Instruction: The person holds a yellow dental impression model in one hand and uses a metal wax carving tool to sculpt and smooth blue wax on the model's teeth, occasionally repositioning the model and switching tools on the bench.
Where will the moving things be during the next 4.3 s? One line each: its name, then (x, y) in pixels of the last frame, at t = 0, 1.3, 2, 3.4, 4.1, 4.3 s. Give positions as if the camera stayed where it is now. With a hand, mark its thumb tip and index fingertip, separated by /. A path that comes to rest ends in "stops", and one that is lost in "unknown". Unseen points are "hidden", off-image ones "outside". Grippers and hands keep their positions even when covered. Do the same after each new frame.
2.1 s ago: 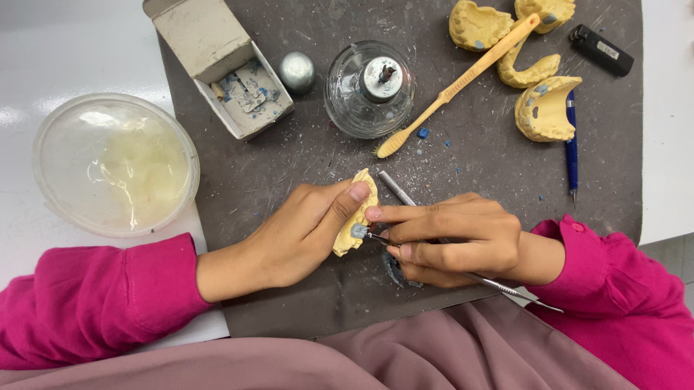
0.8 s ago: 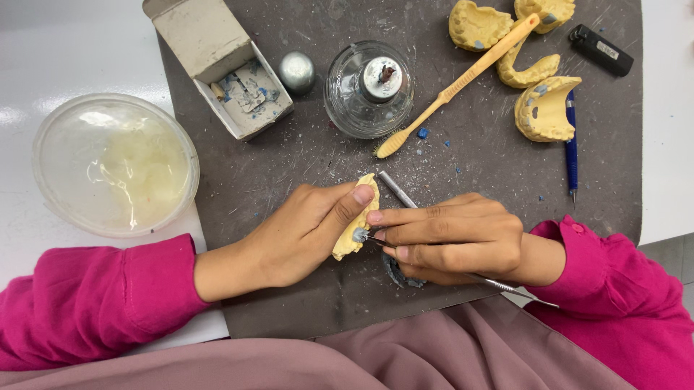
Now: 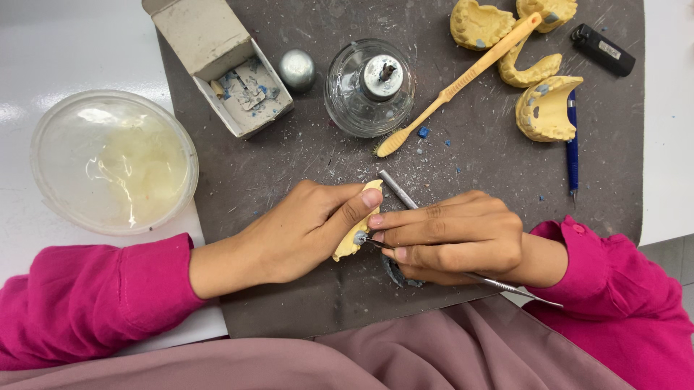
small yellow partial dental model: (359, 223) (360, 223) (359, 223) (346, 196) (348, 200) (346, 202)
double-ended metal wax carver: (466, 273) (472, 269) (472, 266) (476, 224) (469, 160) (480, 168)
yellow toothbrush: (461, 83) (461, 83) (461, 83) (461, 83) (461, 83) (488, 124)
left hand: (374, 194)/(358, 225) (371, 194)/(372, 221) (374, 194)/(376, 219) (357, 209)/(346, 175) (357, 216)/(355, 183) (351, 214)/(356, 188)
right hand: (391, 255)/(397, 246) (398, 254)/(405, 249) (391, 242)/(410, 239) (424, 187)/(395, 182) (428, 132)/(422, 105) (440, 134)/(442, 125)

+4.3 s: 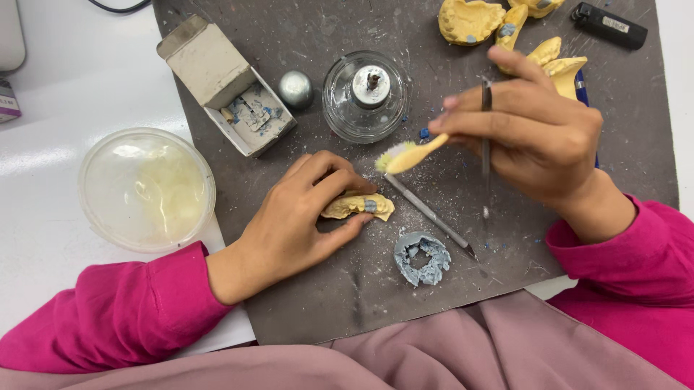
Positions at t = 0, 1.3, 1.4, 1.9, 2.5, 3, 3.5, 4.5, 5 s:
small yellow partial dental model: (358, 207) (361, 204) (356, 207) (361, 204) (356, 202) (358, 202) (355, 212) (369, 221) (368, 223)
double-ended metal wax carver: (486, 160) (481, 192) (459, 213) (486, 192) (463, 206) (468, 178) (550, 173) (483, 210) (484, 234)
yellow toothbrush: (488, 116) (474, 154) (454, 173) (484, 146) (456, 167) (474, 138) (478, 122) stops
left hand: (364, 218)/(366, 193) (366, 218)/(361, 188) (360, 226)/(360, 191) (370, 216)/(359, 189) (366, 217)/(339, 191) (378, 219)/(340, 189) (372, 252)/(344, 181) (383, 257)/(344, 194) (378, 259)/(346, 198)
right hand: (443, 132)/(441, 122) (431, 177)/(421, 162) (426, 195)/(411, 183) (448, 161)/(435, 154) (425, 175)/(414, 165) (431, 150)/(423, 132) (465, 145)/(446, 120) (390, 213)/(410, 203) (396, 233)/(411, 223)

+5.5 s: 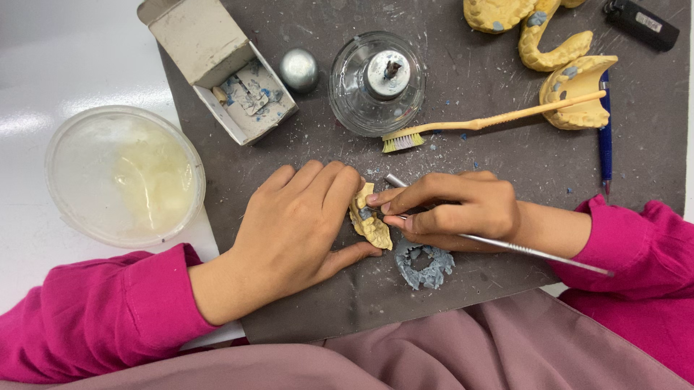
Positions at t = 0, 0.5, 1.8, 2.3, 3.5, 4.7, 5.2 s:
double-ended metal wax carver: (490, 242) (510, 208) (523, 193) (520, 183) (483, 215) (486, 210) (534, 175)
left hand: (374, 255)/(346, 193) (359, 258)/(379, 181) (342, 239)/(380, 193) (339, 240)/(380, 192) (334, 235)/(376, 190) (327, 229)/(369, 187) (330, 211)/(365, 185)
right hand: (391, 226)/(405, 221) (403, 197)/(436, 194) (417, 195)/(441, 187) (419, 191)/(440, 183) (403, 224)/(411, 214) (408, 217)/(412, 207) (457, 224)/(458, 205)

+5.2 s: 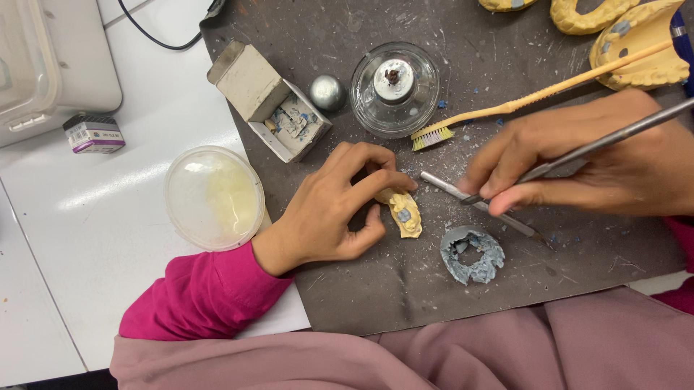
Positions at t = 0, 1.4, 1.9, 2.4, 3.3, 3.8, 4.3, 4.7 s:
small yellow partial dental model: (402, 211) (396, 201) (413, 201) stops
double-ended metal wax carver: (591, 148) (506, 163) stops
silver craft knife: (485, 207) (490, 128) (586, 151) (520, 217) (532, 234) (530, 249) stops
left hand: (378, 213)/(406, 184) (401, 217)/(415, 170) (395, 212)/(428, 170) (405, 228)/(429, 161) (405, 224)/(428, 163) (411, 237)/(414, 163) (411, 240)/(413, 170) (411, 241)/(416, 169)
right hand: (504, 212)/(504, 193) (509, 177)/(483, 123) (476, 184)/(489, 164) (461, 210)/(458, 192) (456, 211)/(478, 204) (461, 228)/(482, 226) (458, 225)/(491, 227) (459, 228)/(494, 231)

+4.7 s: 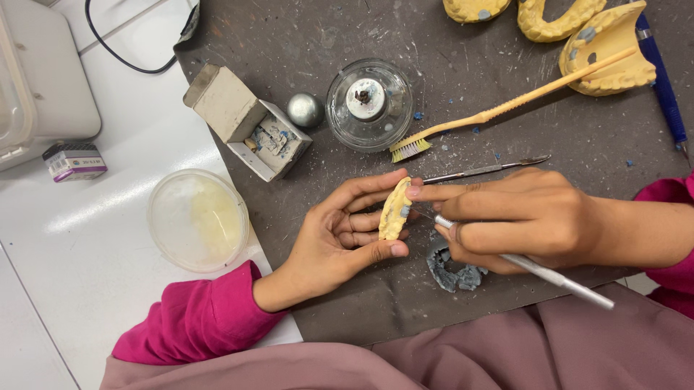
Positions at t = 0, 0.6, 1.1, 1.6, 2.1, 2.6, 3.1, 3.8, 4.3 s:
silver craft knife: (513, 258) (518, 250) (512, 253) (518, 242) (516, 248) stops
left hand: (400, 249)/(400, 176) (399, 249)/(400, 176) (396, 244)/(408, 174) (392, 240)/(409, 173) (397, 246)/(399, 167) (397, 246)/(397, 171) (394, 245)/(394, 171) (394, 240)/(395, 168) (392, 236)/(402, 167)
right hand: (445, 234)/(479, 237) (448, 236)/(468, 231) (438, 230)/(463, 230) (444, 224)/(463, 219) (449, 238)/(464, 228) (448, 235)/(468, 229) (438, 232)/(460, 228) (445, 230)/(459, 222) (441, 223)/(469, 225)

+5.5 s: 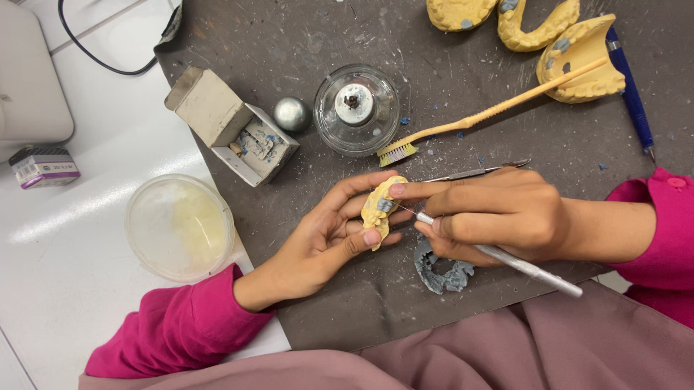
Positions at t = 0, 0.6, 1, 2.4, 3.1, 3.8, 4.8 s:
silver craft knife: (488, 249) (488, 244) (490, 242) (474, 268) (492, 254) (487, 252) (492, 250)
right hand: (421, 227)/(445, 225) (420, 226)/(446, 225) (422, 226)/(439, 219) (414, 227)/(457, 240) (421, 224)/(446, 224) (423, 224)/(442, 218) (422, 214)/(450, 223)

